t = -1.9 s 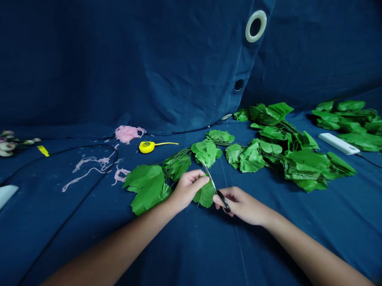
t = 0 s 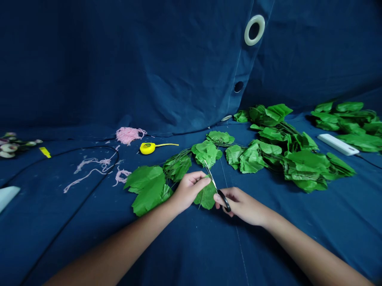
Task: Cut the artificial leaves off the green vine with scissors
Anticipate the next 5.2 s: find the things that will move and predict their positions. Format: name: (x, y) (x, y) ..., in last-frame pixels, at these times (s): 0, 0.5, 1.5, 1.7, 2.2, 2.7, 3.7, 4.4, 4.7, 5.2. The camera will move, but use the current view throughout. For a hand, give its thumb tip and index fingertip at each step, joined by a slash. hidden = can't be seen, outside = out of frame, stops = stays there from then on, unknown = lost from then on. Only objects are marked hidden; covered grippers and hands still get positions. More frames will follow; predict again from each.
black-handled scissors: (217, 191) (217, 191) (216, 191) (216, 191) (218, 185) (222, 179) (222, 182) (220, 188) (219, 191) (219, 191)
left hand: (211, 178)/(206, 188) (212, 179)/(207, 187) (210, 179)/(204, 187) (210, 179)/(204, 186) (208, 177)/(204, 183) (206, 179)/(199, 184) (214, 184)/(216, 177) (207, 177)/(203, 182) stops
right hand: (214, 198)/(217, 210) (214, 199)/(218, 210) (213, 202)/(219, 211) (213, 201)/(219, 210) (216, 194)/(217, 205) (218, 189)/(221, 199) (215, 192)/(230, 195) (221, 193)/(223, 210) (220, 200)/(226, 213) (219, 199)/(224, 213)

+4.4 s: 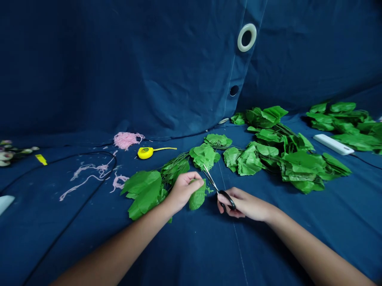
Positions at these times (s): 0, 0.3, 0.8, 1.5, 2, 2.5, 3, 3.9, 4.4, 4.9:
right hand: (219, 197)/(222, 214) (218, 204)/(224, 218) stops

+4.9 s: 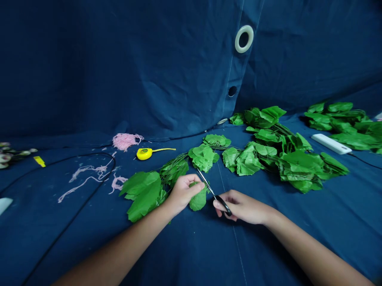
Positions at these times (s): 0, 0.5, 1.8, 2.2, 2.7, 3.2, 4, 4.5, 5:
black-handled scissors: (215, 195) (215, 196) (216, 190) (218, 182) (227, 172) (223, 181) (219, 184) (218, 189) (218, 190)
single green artificial leaf: (198, 197) (198, 197) (199, 193) (199, 189) (195, 184) (207, 189) (197, 178) stops
left hand: (206, 184)/(201, 190) (206, 185)/(201, 190) (204, 179)/(200, 185) (202, 176)/(199, 180) (197, 172)/(194, 176) (210, 186)/(209, 188) (201, 176)/(200, 178) stops
right hand: (215, 205)/(220, 218) (215, 206)/(221, 218) (214, 198)/(218, 211) (213, 192)/(218, 201) (220, 181)/(222, 189) (215, 190)/(228, 195) (218, 189)/(220, 205) (215, 196)/(219, 210) (214, 198)/(219, 210)

